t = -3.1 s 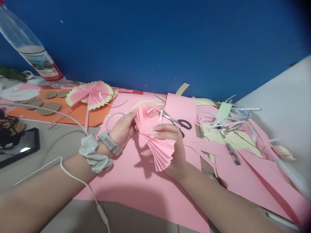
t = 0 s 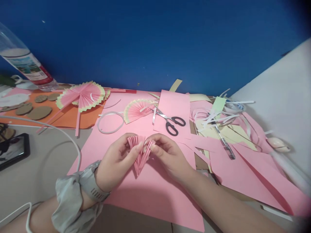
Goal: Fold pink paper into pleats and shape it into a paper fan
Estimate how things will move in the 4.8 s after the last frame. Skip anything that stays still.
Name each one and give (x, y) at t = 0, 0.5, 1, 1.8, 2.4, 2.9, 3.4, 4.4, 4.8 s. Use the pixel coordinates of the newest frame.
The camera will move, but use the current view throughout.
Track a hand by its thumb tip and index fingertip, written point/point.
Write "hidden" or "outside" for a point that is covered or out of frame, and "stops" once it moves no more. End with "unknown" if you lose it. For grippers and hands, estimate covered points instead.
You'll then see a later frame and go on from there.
pink pleated paper with yellow-green edges: (140, 154) (140, 150) (134, 140) (133, 148) (138, 152) (147, 147) (153, 139) (157, 139) (157, 140)
left hand: (142, 143)/(143, 145) (139, 138)/(139, 149) (139, 138)/(136, 142) (130, 131)/(143, 132) (143, 145)/(147, 149) (152, 151)/(152, 163) (148, 151)/(155, 157) (149, 155)/(155, 160) (149, 154)/(156, 161)
right hand: (150, 146)/(149, 145) (154, 144)/(151, 145) (148, 157)/(147, 159) (137, 185)/(139, 195) (151, 145)/(151, 138) (151, 143)/(153, 146) (157, 134)/(153, 124) (174, 116)/(170, 116) (173, 115)/(169, 118)

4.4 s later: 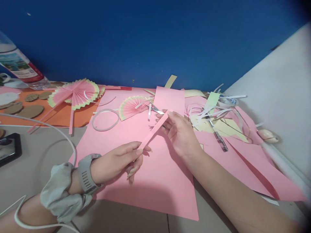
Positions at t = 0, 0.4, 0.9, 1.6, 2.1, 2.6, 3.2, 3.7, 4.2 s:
pink pleated paper with yellow-green edges: (152, 134) (152, 135) (151, 137) (149, 140) (147, 139) (148, 137) (153, 128) (143, 131) (136, 126)
left hand: (144, 150)/(151, 154) (144, 149)/(151, 155) (146, 151)/(153, 156) (146, 151)/(152, 157) (147, 151)/(151, 154) (138, 145)/(145, 132) (119, 121)/(117, 133) (111, 121)/(113, 123) (103, 114)/(107, 124)
right hand: (169, 110)/(164, 111) (167, 110)/(164, 113) (167, 114)/(164, 115) (159, 123)/(159, 123) (157, 124)/(157, 125) (169, 112)/(167, 118) (178, 109)/(163, 112) (166, 158)/(157, 116) (155, 130)/(155, 122)

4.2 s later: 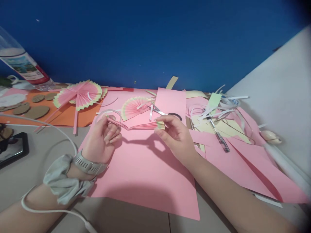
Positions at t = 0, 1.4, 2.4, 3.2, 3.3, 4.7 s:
pink pleated paper with yellow-green edges: (138, 126) (136, 130) (142, 132) (131, 125) (130, 125) (137, 143)
left hand: (106, 115)/(110, 124) (138, 141)/(130, 155) (140, 147)/(134, 166) (141, 135)/(143, 138) (139, 133)/(141, 137) (139, 135)/(136, 154)
right hand: (157, 131)/(156, 122) (154, 142)/(148, 138) (159, 130)/(155, 125) (154, 137)/(157, 130) (153, 138)/(156, 133) (146, 146)/(146, 143)

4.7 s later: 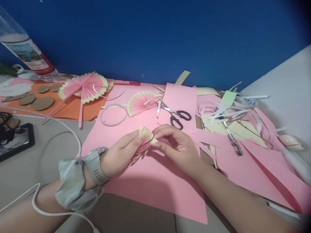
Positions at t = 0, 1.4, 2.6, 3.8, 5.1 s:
pink pleated paper with yellow-green edges: (145, 140) (135, 140) (142, 145) (142, 139) (142, 139)
left hand: (147, 133)/(143, 152) (113, 109)/(117, 117) (138, 123)/(134, 139) (149, 135)/(144, 148) (150, 140)/(140, 152)
right hand: (154, 144)/(155, 141) (153, 152)/(153, 149) (153, 147)/(151, 142) (153, 141)/(151, 142) (153, 144)/(155, 143)

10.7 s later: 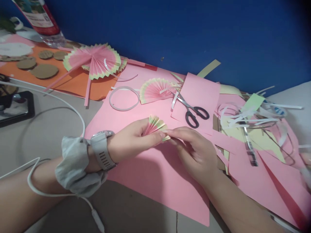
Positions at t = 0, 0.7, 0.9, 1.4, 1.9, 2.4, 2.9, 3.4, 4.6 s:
pink pleated paper with yellow-green edges: (156, 128) (156, 128) (157, 127) (159, 129) (159, 130) (158, 131) (158, 131) (161, 128) (168, 128)
left hand: (168, 132)/(157, 142) (168, 130)/(155, 144) (169, 127)/(155, 144) (170, 130)/(157, 144) (169, 129)/(160, 141) (161, 109)/(164, 133) (158, 107)/(160, 136) (163, 113)/(160, 129) (150, 103)/(168, 123)
right hand: (173, 141)/(164, 132) (173, 141)/(166, 131) (171, 141)/(165, 128) (170, 141)/(169, 130) (173, 142)/(170, 138) (175, 142)/(175, 141) (174, 140)/(175, 140) (175, 136)/(177, 137) (161, 147)/(158, 133)

